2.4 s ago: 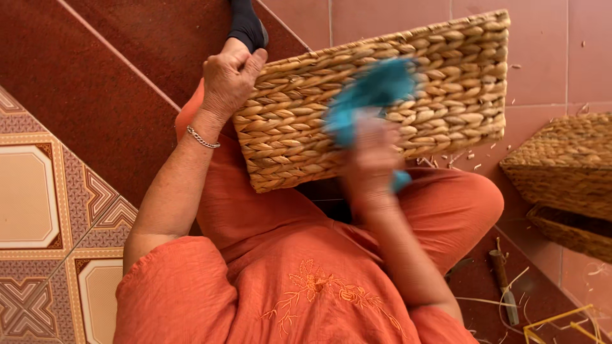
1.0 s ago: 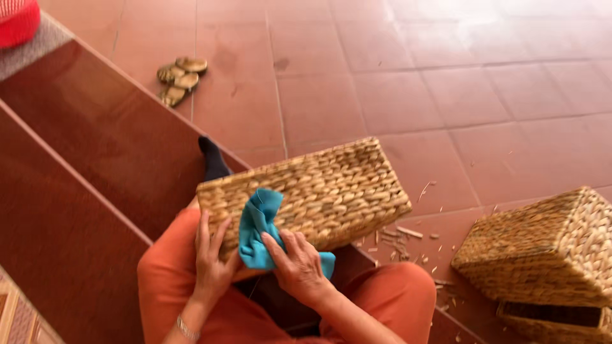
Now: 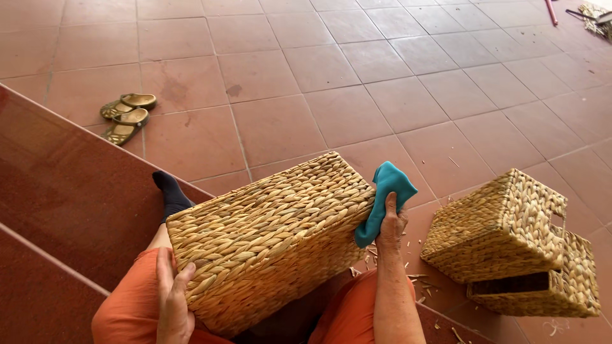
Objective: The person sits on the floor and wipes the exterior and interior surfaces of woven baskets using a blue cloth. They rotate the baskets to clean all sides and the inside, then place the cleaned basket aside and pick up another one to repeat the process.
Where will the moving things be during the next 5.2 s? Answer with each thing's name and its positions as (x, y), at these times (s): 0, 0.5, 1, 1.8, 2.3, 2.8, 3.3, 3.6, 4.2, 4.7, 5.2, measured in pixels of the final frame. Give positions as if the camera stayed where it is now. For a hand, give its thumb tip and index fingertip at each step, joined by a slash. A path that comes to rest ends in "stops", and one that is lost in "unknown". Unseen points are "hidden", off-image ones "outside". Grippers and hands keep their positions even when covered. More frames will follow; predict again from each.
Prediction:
blue cloth: (387, 196) (320, 179) (309, 165) (263, 163) (282, 186) (345, 194) (218, 290) (304, 216) (212, 250) (354, 233) (273, 312)
large woven basket: (268, 241) (269, 243) (274, 236) (282, 211) (283, 209) (284, 204) (286, 213) (280, 211) (283, 212) (279, 217) (277, 214)
left hand: (192, 265)/(177, 247) (214, 244)/(210, 231) (207, 216)/(209, 206) (207, 188)/(211, 185) (213, 178)/(208, 172) (209, 183)/(206, 177) (201, 188)/(201, 182) (200, 190)/(198, 184) (202, 189)/(199, 182) (204, 187)/(204, 177) (208, 181)/(198, 172)
right hand: (391, 194)/(386, 189) (316, 200)/(327, 186) (312, 188)/(320, 172) (273, 186)/(273, 168) (277, 215)/(278, 188) (333, 212)/(346, 196) (236, 291)/(221, 282) (310, 236)/(312, 221) (232, 258)/(214, 244) (336, 240)/(357, 223) (287, 282)/(282, 274)

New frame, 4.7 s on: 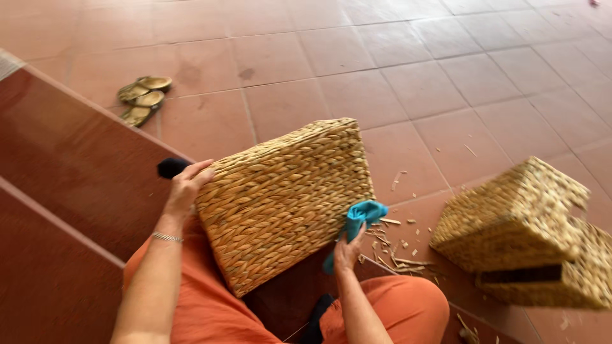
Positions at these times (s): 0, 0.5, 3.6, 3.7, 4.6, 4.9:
blue cloth: (361, 220) (278, 294) (507, 224) (500, 212) (551, 233) (400, 261)
large woven basket: (285, 203) (283, 199) (288, 107) (268, 109) stops
medium woven basket: (509, 218) (509, 218) (461, 193) (447, 194) (391, 264) (381, 263)
left hand: (211, 171)/(211, 161) (215, 166)/(206, 157) (264, 132)/(264, 107) (281, 137)/(284, 112) (364, 228)/(357, 243) (352, 224)/(337, 240)
right hand: (342, 227)/(364, 210) (291, 265)/(287, 258) (491, 222)/(505, 215) (485, 213)/(495, 204) (510, 241)/(537, 233) (367, 294)/(404, 268)

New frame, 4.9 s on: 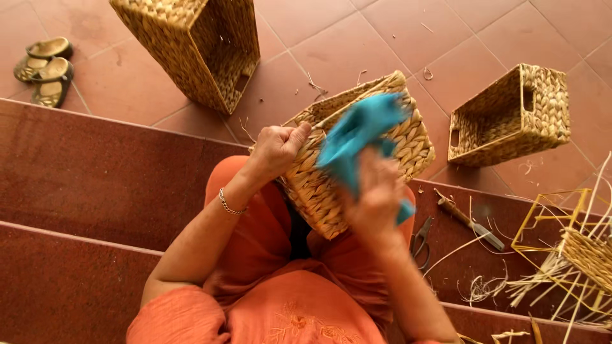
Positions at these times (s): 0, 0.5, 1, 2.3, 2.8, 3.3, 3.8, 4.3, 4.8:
blue cloth: (359, 141) (419, 102) (372, 99) (311, 173) (396, 104) (359, 84) (293, 185) (368, 114) (393, 75)
medium woven basket: (349, 155) (350, 153) (347, 160) (354, 127) (327, 148) (334, 153) (352, 126) (337, 135) (325, 131)
left hand: (308, 124)/(300, 145) (305, 136)/(309, 151) (303, 138)/(307, 153) (303, 129)/(290, 144) (289, 121)/(292, 143) (290, 125)/(292, 139) (281, 124)/(285, 137) (281, 116)/(284, 133) (283, 112)/(290, 119)
right hand: (337, 181)/(363, 146) (409, 114)/(440, 97) (373, 125)/(399, 96) (317, 207)/(331, 180) (373, 128)/(405, 112) (352, 103)/(375, 65) (297, 218)/(299, 189) (349, 141)/(380, 113) (382, 94)/(412, 72)

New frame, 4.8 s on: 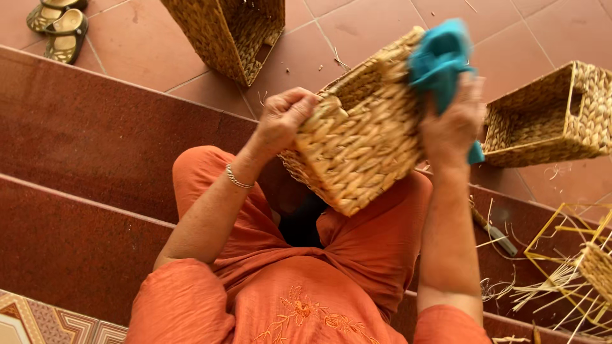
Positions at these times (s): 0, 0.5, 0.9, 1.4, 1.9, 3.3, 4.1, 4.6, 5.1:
blue cloth: (442, 67) (314, 134) (422, 47) (413, 65) (316, 149) (336, 153) (338, 148) (430, 72) (346, 143)
medium woven basket: (359, 124) (371, 105) (337, 129) (340, 129) (375, 101) (386, 113) (371, 117) (352, 148) (384, 121)
left hand: (315, 98)/(322, 106) (306, 88)/(316, 95) (320, 89)/(327, 97) (317, 92)/(326, 105) (310, 86)/(319, 98) (306, 107)/(314, 119) (292, 99)/(296, 112) (305, 114)/(312, 121) (317, 103)/(325, 113)
right hand: (426, 87)/(464, 66) (313, 160)/(326, 121) (397, 65)/(440, 30) (396, 90)/(434, 56) (310, 192)/(326, 157) (321, 191)/(348, 154) (332, 188)/(349, 154) (409, 98)/(452, 69) (342, 183)/(363, 146)

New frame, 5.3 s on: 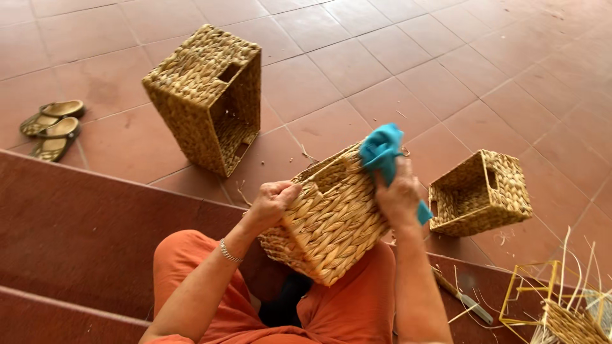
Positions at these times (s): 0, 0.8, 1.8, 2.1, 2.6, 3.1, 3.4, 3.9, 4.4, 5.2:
blue cloth: (384, 155) (374, 138) (345, 179) (325, 190) (369, 178) (281, 215) (336, 195) (266, 214) (320, 160) (331, 155)
medium woven basket: (323, 212) (315, 199) (316, 199) (320, 190) (295, 203) (269, 211) (267, 206) (282, 202) (261, 212) (268, 206)
left hand: (299, 187)/(303, 198) (284, 171)/(290, 182) (272, 171)/(278, 188) (263, 174)/(268, 184) (255, 174)/(259, 175) (278, 149)/(265, 167) (235, 168)/(221, 187) (205, 226)/(211, 227) (212, 224)/(213, 234) (212, 223)/(212, 243)
right hand: (376, 171)/(399, 157) (360, 149)/(386, 134) (335, 203)/(355, 180) (336, 211)/(340, 187) (366, 194)/(374, 181) (296, 243)/(309, 216) (341, 193)/(348, 187) (257, 244)/(272, 215) (315, 165)/(330, 153) (318, 162)/(338, 153)

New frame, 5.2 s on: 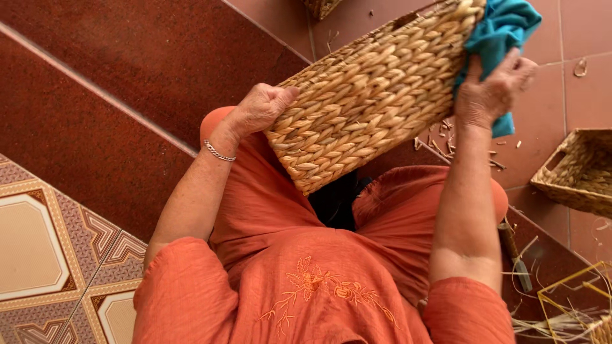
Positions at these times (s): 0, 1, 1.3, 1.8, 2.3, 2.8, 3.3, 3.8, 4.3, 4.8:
blue cloth: (499, 43) (397, 79) (306, 138) (404, 67) (418, 55) (301, 141) (453, 74) (336, 118) (378, 114) (433, 96)
medium woven basket: (371, 96) (373, 91) (384, 87) (372, 89) (359, 97) (377, 87) (353, 112) (373, 108) (383, 104) (383, 93)
left hand: (295, 92)/(288, 116) (289, 85)/(277, 111) (293, 84)/(283, 111) (293, 75)/(293, 99) (296, 78)/(299, 98) (296, 79)/(297, 88) (329, 84)/(312, 93) (284, 84)/(278, 85) (274, 98)/(274, 98) (287, 105)/(290, 98)
right hand: (471, 48)/(513, 43) (362, 110)/(402, 87) (295, 179)/(311, 151) (381, 96)/(413, 76) (397, 79)/(435, 49) (294, 172)/(313, 140) (447, 70)/(501, 59) (329, 152)/(349, 124) (365, 138)/(384, 122) (406, 114)/(448, 99)

